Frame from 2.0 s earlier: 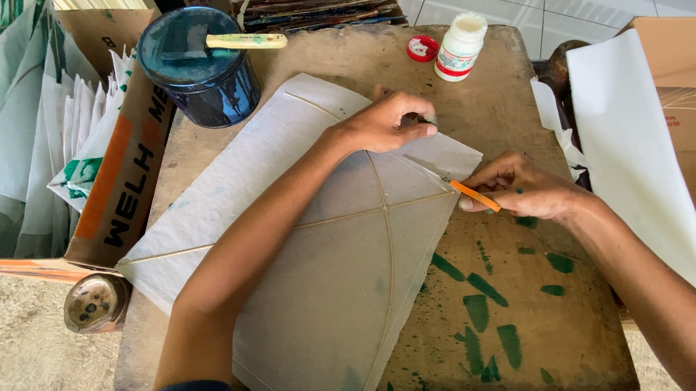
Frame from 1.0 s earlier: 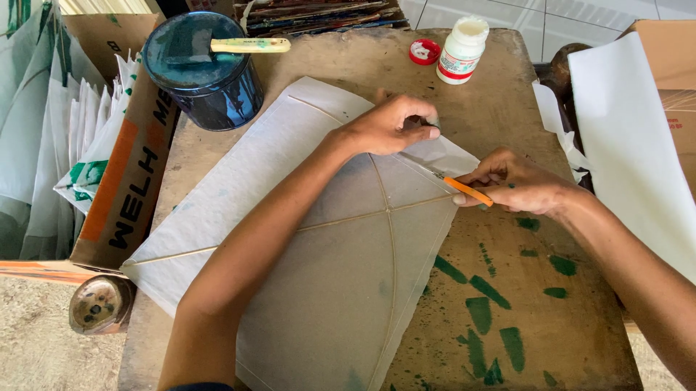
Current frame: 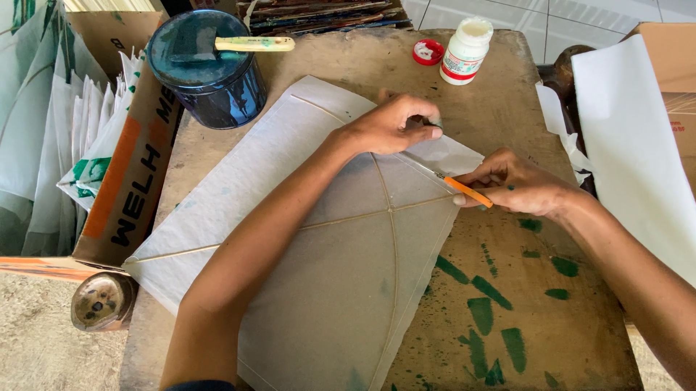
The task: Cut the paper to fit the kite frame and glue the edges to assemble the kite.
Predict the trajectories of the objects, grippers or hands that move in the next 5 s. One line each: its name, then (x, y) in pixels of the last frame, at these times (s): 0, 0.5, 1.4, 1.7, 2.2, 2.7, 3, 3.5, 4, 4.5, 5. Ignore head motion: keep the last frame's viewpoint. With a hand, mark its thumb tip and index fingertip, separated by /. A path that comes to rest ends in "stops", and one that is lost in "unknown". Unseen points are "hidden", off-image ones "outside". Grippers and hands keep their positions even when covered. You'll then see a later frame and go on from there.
orange-handled scissors: (450, 181) (447, 181) (442, 178) (440, 177) (437, 175) (439, 175) (440, 177) (437, 164) (429, 163) stops
left hand: (434, 132)/(447, 125) (438, 131)/(447, 125) (436, 130)/(447, 124) (438, 133)/(448, 124) (438, 132)/(450, 123) (435, 119)/(435, 128) (417, 124)/(420, 125) (419, 117)/(425, 111) (421, 116)/(424, 114) stops
right hand: (457, 204)/(451, 191) (455, 201)/(448, 189) (449, 202)/(449, 195) (444, 201)/(448, 198) (435, 195)/(460, 200) (450, 198)/(469, 199) (445, 201)/(465, 200) (451, 185)/(465, 191) (443, 188)/(460, 190) (432, 188)/(460, 184) (436, 189)/(465, 184)

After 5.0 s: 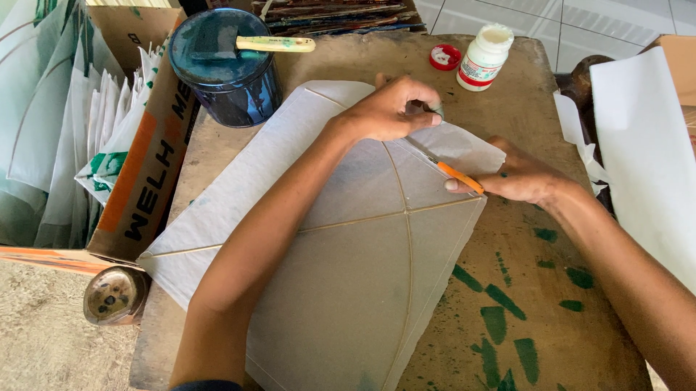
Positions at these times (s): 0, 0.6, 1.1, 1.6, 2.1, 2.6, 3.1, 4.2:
left hand: (439, 120)/(441, 120) (439, 120)/(439, 120) (438, 123)/(438, 124) (437, 122)/(437, 123) (439, 121)/(439, 122) (440, 120)/(436, 124) (440, 118)/(437, 120) (415, 110)/(418, 109)
right hand: (452, 194)/(482, 191) (453, 194)/(482, 194) (447, 194)/(477, 193) (449, 194)/(477, 193) (444, 189)/(471, 191) (442, 187)/(466, 187) (429, 185)/(448, 180) (439, 186)/(441, 178)

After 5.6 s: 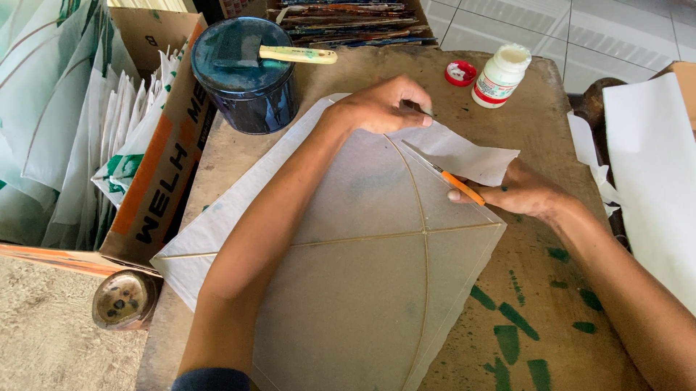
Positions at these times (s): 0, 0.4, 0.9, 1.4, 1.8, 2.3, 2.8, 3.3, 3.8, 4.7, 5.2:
orange-handled scissors: (446, 175) (442, 172) (440, 169) (438, 167) (437, 166) (434, 165) (431, 163) (430, 162) stops
left hand: (436, 124)/(435, 119) (435, 123)/(436, 119) (435, 122)/(435, 119) (433, 123)/(433, 122) (432, 122)/(434, 121) (431, 122)/(435, 121) (429, 122)/(432, 121) (432, 122)/(434, 122) (403, 107)/(394, 118) stops
right hand: (452, 198)/(457, 192) (454, 197)/(472, 200) (442, 193)/(476, 198) (439, 190)/(449, 193) (439, 187)/(441, 184) (436, 188)/(437, 184) (434, 186)/(435, 181) (433, 186)/(435, 178) (431, 186)/(435, 190) (430, 182)/(433, 185) (427, 180)/(431, 186)

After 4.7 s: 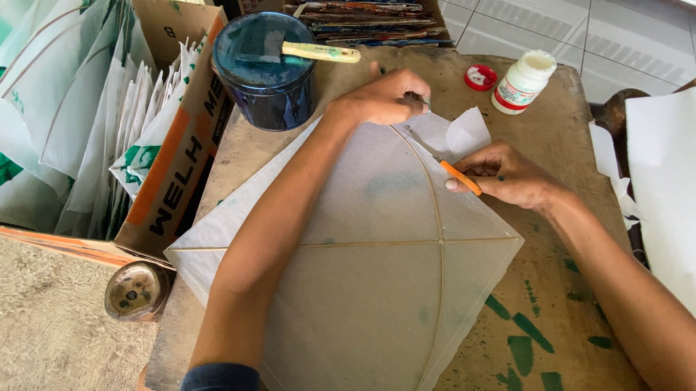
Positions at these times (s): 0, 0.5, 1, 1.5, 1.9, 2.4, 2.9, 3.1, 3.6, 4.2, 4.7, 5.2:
orange-handled scissors: (445, 164) (444, 163) (440, 161) (438, 159) (439, 159) (436, 158) (434, 155) (434, 154) (432, 153) (434, 156) (443, 168) (475, 165)
left hand: (422, 107)/(413, 117) (422, 106)/(415, 117) (424, 108)/(417, 120) (425, 108)/(416, 119) (427, 110)/(415, 118) (428, 109)/(418, 119) (429, 111)/(421, 120) (429, 109)/(419, 119) (429, 110)/(420, 119) (411, 85)/(418, 100) (416, 114)/(413, 121) (413, 114)/(417, 119)
right hand: (447, 187)/(449, 191) (445, 186)/(448, 191) (442, 185)/(440, 184) (440, 182)/(438, 182) (440, 179)/(438, 180) (439, 181)/(433, 175) (435, 176)/(432, 175) (436, 177)/(429, 170) (434, 174)/(428, 170) (435, 180)/(428, 169) (445, 192)/(441, 188) (482, 194)/(472, 183)

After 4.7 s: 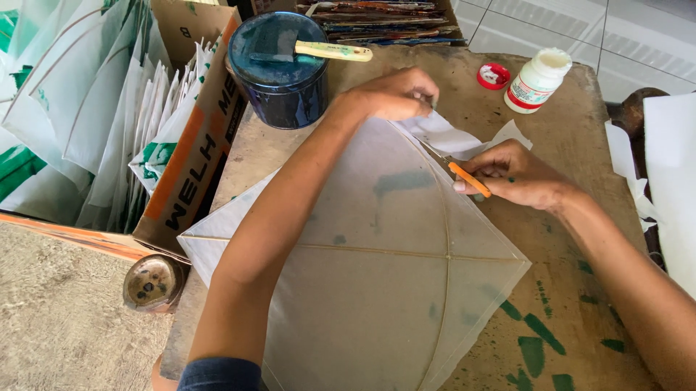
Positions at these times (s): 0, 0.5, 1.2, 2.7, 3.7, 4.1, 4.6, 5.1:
white paper kite with bamboo frame: (360, 251) (358, 252) (359, 246) (373, 278) (371, 281) stops
orange-handled scissors: (454, 166) (486, 163) (460, 67) (439, 71) (481, 93) (478, 156) (473, 169) (468, 185)
left hand: (428, 112)/(424, 119) (424, 112)/(429, 116) (375, 115)/(376, 102) (374, 118)/(392, 114) (401, 132)/(403, 129) (398, 132)/(402, 128) (402, 131)/(408, 118) (406, 128)/(405, 124)
right hand: (456, 190)/(451, 186) (493, 192)/(483, 181) (436, 83)/(447, 82) (445, 72)/(431, 81) (484, 103)/(457, 107) (476, 184)/(464, 174) (467, 196)/(463, 187) (467, 206)/(461, 207)

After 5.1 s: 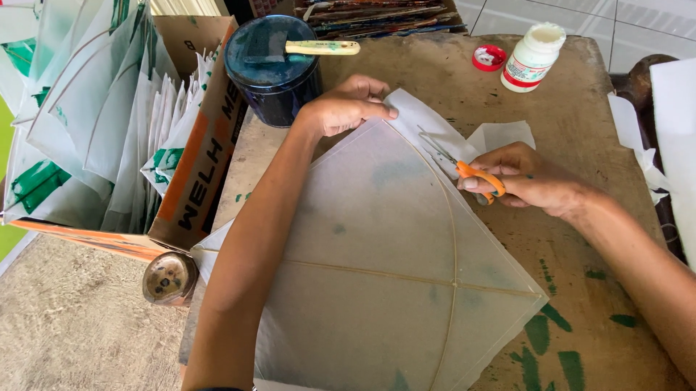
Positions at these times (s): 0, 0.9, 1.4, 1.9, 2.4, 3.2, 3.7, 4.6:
orange-handled scissors: (463, 168) (472, 179) (457, 161) (452, 153) (453, 153) (447, 150) stops
left hand: (398, 117)/(397, 113) (412, 104)/(411, 78) (414, 93)/(413, 63) (400, 109)/(416, 91) (397, 116)/(415, 87) stops
right hand: (462, 188)/(459, 190) (471, 197)/(475, 199) (455, 177)/(472, 184) (452, 169)/(450, 174) (455, 171)/(451, 171) (442, 166)/(446, 172) (442, 166)/(442, 166) (446, 167)/(450, 171)

